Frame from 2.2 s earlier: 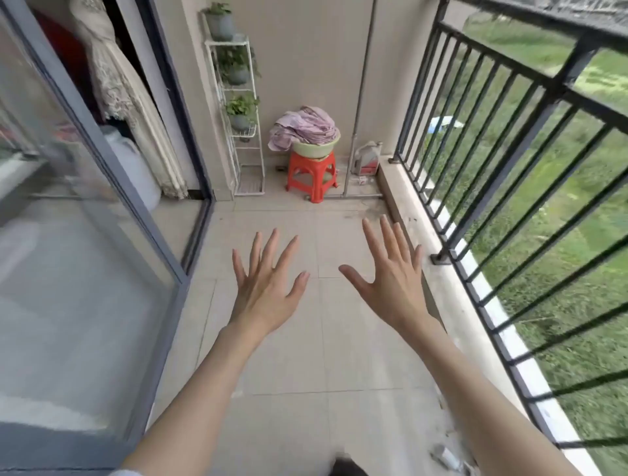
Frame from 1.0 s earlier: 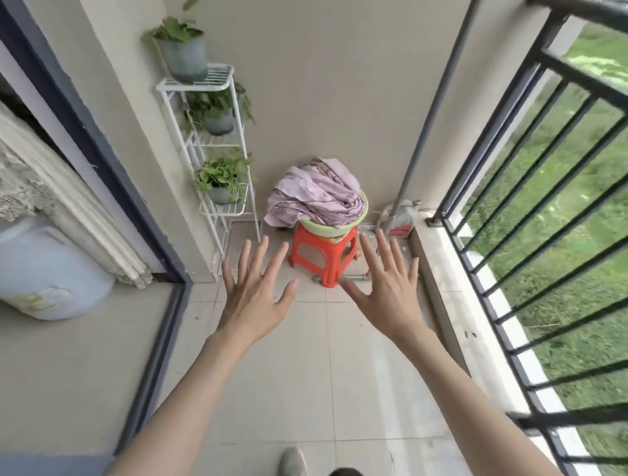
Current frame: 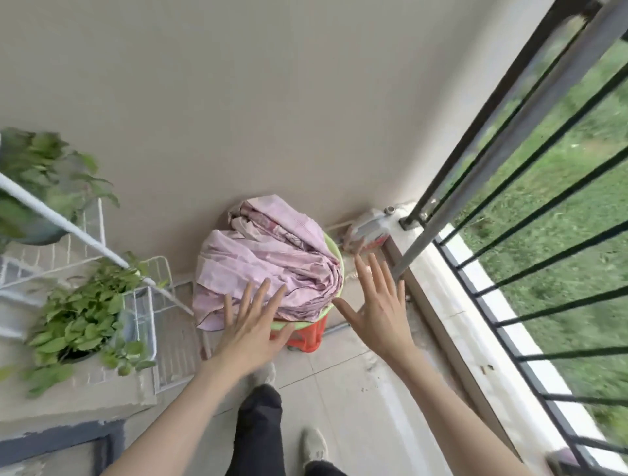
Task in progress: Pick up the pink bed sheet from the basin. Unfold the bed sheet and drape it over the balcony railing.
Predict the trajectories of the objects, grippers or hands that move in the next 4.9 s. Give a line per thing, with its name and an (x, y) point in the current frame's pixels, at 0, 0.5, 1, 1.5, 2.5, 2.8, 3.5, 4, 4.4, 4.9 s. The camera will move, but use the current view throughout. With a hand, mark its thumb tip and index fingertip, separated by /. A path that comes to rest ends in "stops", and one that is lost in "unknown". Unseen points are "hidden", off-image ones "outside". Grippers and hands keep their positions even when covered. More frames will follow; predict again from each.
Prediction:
pink patterned bed sheet: (267, 259) (267, 259) (268, 257) (273, 251) (263, 242) (256, 244) (289, 23) outside outside outside
left hand: (292, 324)/(284, 279) (307, 291)/(305, 270) (328, 285)/(318, 276) (327, 263)/(307, 240) (260, 188)/(252, 172) (264, 194)/(256, 178) outside unknown
right hand: (332, 295)/(357, 251) (321, 277)/(340, 268) (349, 277)/(330, 283) (350, 257)/(324, 257) (303, 227)/(282, 254) (294, 194)/(274, 198) outside unknown

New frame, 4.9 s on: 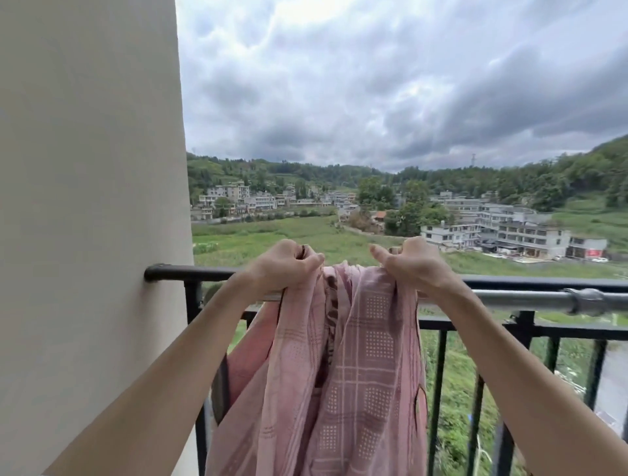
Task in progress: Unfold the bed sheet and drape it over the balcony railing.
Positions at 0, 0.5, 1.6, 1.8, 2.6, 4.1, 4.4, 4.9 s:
pink patterned bed sheet: (329, 373) (321, 387) (372, 400) (388, 407) (383, 392) (449, 405) (460, 411) (453, 416)
left hand: (324, 256)/(311, 276) (274, 263)/(267, 250) (280, 284)/(274, 293) (278, 285)/(274, 295) (278, 284)/(275, 292) (447, 292)/(425, 297) stops
right hand: (367, 247)/(392, 269) (297, 273)/(294, 250) (403, 326)/(430, 303) (461, 319)/(471, 294) (426, 317)/(427, 292) (529, 300)/(514, 292) (555, 328)/(601, 302) (544, 309)/(536, 324)

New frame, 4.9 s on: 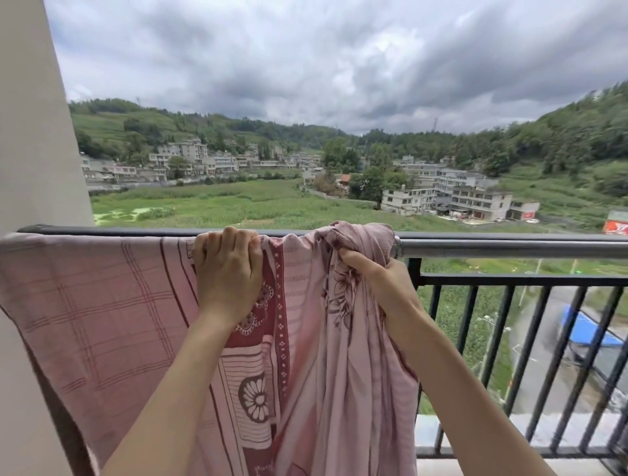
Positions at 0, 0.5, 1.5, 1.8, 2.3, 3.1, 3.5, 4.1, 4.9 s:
pink patterned bed sheet: (240, 353) (265, 345) (289, 345) (304, 339) (350, 338) (447, 346) (458, 348) (468, 346) (511, 334)
left hand: (253, 240)/(247, 248) (252, 239)/(247, 249) (316, 243)/(309, 247) (310, 240)/(304, 244) (451, 252)/(433, 229) (447, 245)/(425, 237) (461, 245)/(425, 240) (447, 237)/(425, 240) (573, 245)/(548, 240)
right hand: (334, 252)/(337, 267) (411, 216)/(416, 240) (364, 231)/(368, 241) (411, 240)/(415, 236) (489, 269)/(513, 255) (577, 227)/(597, 243) (573, 252)/(575, 263) outside outside

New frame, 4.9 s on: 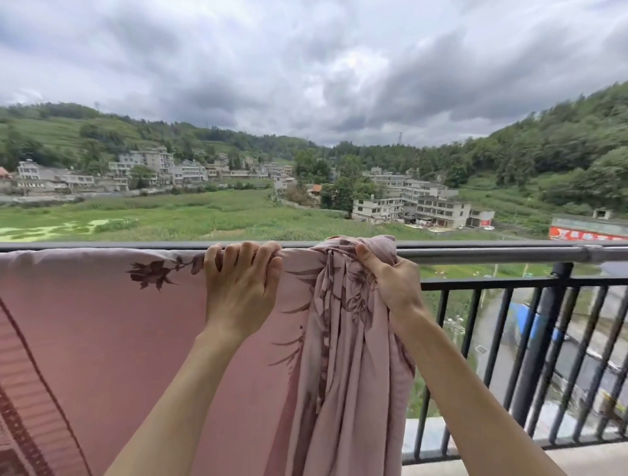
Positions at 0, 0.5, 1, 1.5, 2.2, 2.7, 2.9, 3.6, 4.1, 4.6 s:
pink patterned bed sheet: (167, 358) (248, 375) (256, 373) (269, 370) (345, 341) (399, 342) (395, 354) (429, 344) (516, 345) (549, 347)
left hand: (273, 258)/(273, 253) (264, 258)/(257, 257) (263, 253)/(256, 255) (263, 252)/(260, 252) (431, 257)/(410, 244) (429, 249)/(401, 259) (427, 248)/(405, 259) (521, 263)/(497, 244) (545, 255)/(514, 250) (553, 253)/(510, 249)
right hand: (355, 245)/(352, 256) (444, 237)/(443, 258) (359, 266)/(357, 271) (433, 257)/(430, 264) (481, 265)/(471, 267) (541, 221)/(559, 227) (549, 247)/(551, 250) (573, 244)/(558, 259) (600, 233)/(603, 239) outside

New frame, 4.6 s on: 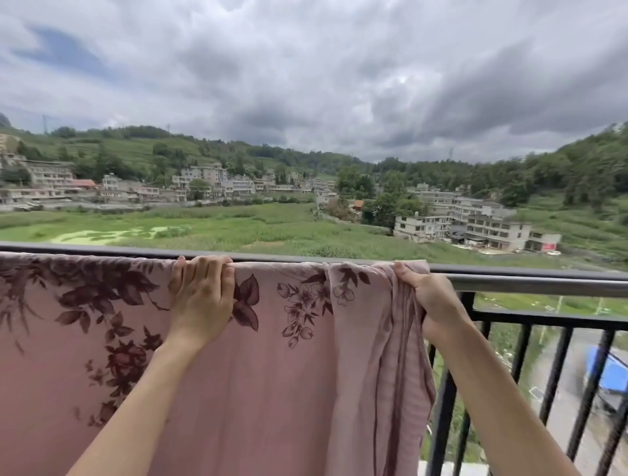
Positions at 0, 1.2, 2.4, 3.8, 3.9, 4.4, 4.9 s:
pink patterned bed sheet: (118, 368) (227, 367) (324, 364) (395, 391) (399, 393) (409, 405) (398, 412)
left hand: (229, 269)/(226, 264) (403, 270)/(381, 271) (550, 280)/(527, 279) outside outside outside outside
right hand: (391, 265)/(380, 272) (505, 268)/(511, 280) (616, 286)/(593, 295) outside outside outside outside

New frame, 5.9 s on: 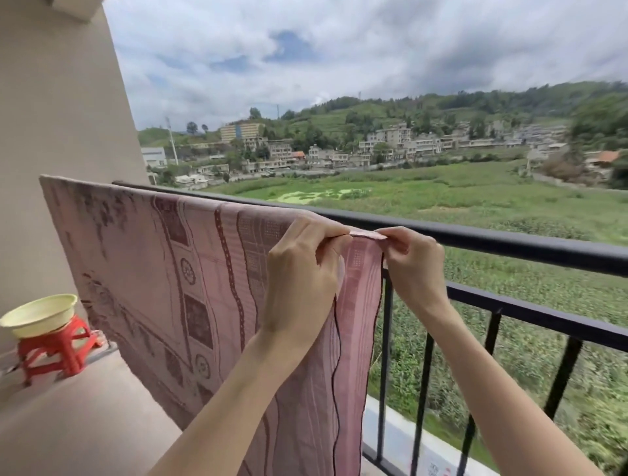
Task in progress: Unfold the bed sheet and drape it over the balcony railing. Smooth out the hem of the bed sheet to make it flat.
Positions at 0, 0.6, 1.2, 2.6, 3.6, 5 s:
pink patterned bed sheet: (172, 294) (173, 285) (173, 285) (173, 285) (58, 199) (90, 223)
left hand: (346, 238)/(352, 231) (281, 420)/(287, 398) outside outside (40, 182)/(45, 182) (62, 249)/(66, 253)
right hand: (383, 236)/(375, 227) (314, 418)/(315, 429) outside/(23, 392) outside (45, 175)/(51, 179) (65, 251)/(76, 246)

